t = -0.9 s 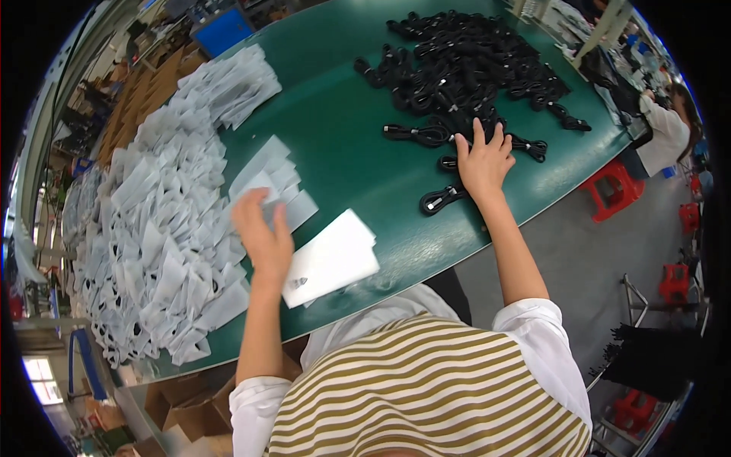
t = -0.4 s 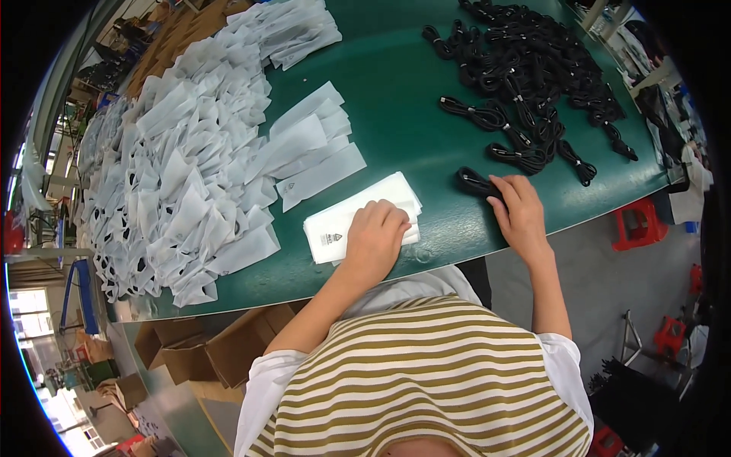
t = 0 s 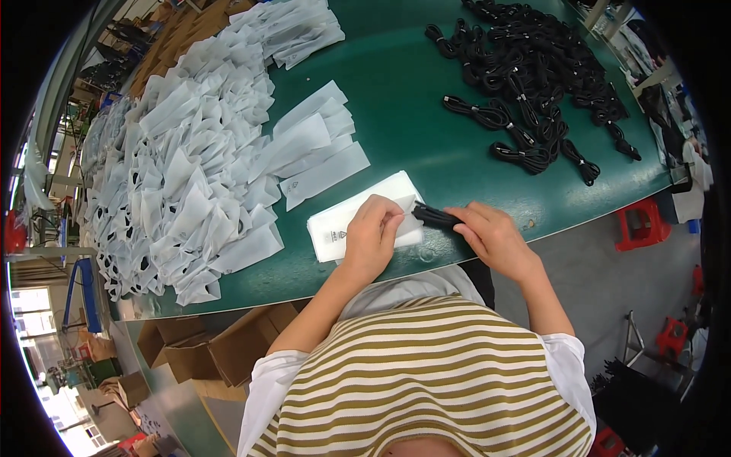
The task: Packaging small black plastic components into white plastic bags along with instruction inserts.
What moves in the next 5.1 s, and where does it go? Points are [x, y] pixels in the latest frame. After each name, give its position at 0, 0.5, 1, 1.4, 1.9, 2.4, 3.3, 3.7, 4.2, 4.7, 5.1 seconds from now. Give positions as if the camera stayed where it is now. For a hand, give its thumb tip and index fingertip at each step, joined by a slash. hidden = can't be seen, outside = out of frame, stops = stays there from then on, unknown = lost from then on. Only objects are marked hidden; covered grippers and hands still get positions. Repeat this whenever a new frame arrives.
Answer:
coiled black cable: [441, 218] [424, 211] hidden hidden hidden hidden hidden hidden hidden hidden hidden
coiled black cable: [517, 158] [517, 158] [517, 158] [517, 158] [517, 158] [511, 156] [446, 210] [442, 230] [432, 190] [408, 165] hidden
translucent white plastic bag: [361, 224] [365, 222] [347, 189] [304, 189] [288, 131] [293, 66] [312, 89] stops
translucent white plastic bag: hidden hidden [360, 226] [360, 226] [360, 226] [360, 226] [360, 224] [376, 214] [389, 197] [397, 176] [366, 124]
bunch of filled white bags: [316, 144] [316, 144] [316, 144] [303, 135] [300, 108] [292, 58] [308, 67] stops
left hand: [399, 222]/[398, 218] [403, 215]/[398, 214] [352, 212]/[337, 192] [298, 212]/[286, 184] [297, 155]/[279, 86] [291, 89]/[283, 41] [400, 219]/[398, 215] [415, 228]/[416, 224] [409, 177]/[401, 177] [396, 133]/[407, 137] [365, 135]/[353, 107]
right hand: [459, 226]/[452, 211] [434, 215]/[429, 200] [372, 167]/[363, 149] [287, 126]/[278, 118] [380, 100]/[372, 80] [501, 151]/[507, 123] [454, 218]/[446, 189] [442, 231]/[435, 211] [433, 191]/[444, 158] [413, 177]/[415, 157] [477, 102]/[486, 91]

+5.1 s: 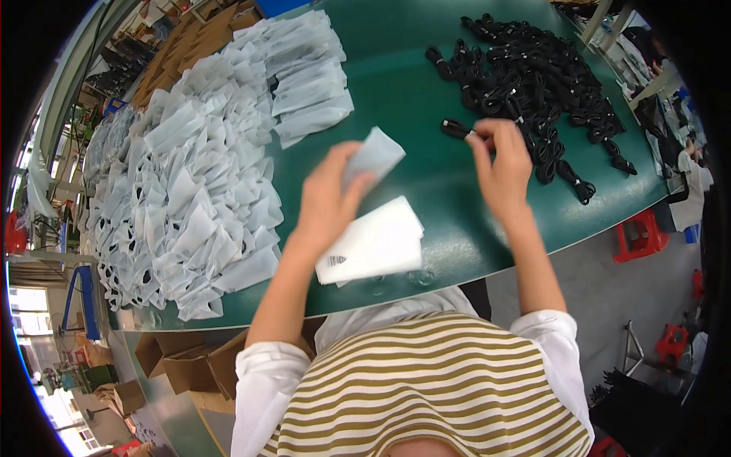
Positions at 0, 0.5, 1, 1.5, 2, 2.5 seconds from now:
coiled black cable: [472, 135] [442, 178] [436, 244] [424, 231] hidden hidden
translucent white plastic bag: [368, 163] [321, 151] stops
translucent white plastic bag: [369, 244] [360, 245] [360, 258] [378, 258] [401, 219] [336, 192]
left hand: [367, 176]/[356, 149] [409, 254]/[407, 247] [395, 247]/[392, 246] [405, 243]/[400, 243] [387, 192]/[388, 193] [353, 187]/[347, 165]
right hand: [474, 140]/[482, 130] [457, 192]/[454, 178] [457, 256]/[449, 240] [433, 251]/[427, 227] [409, 217]/[403, 204] [512, 175]/[513, 160]

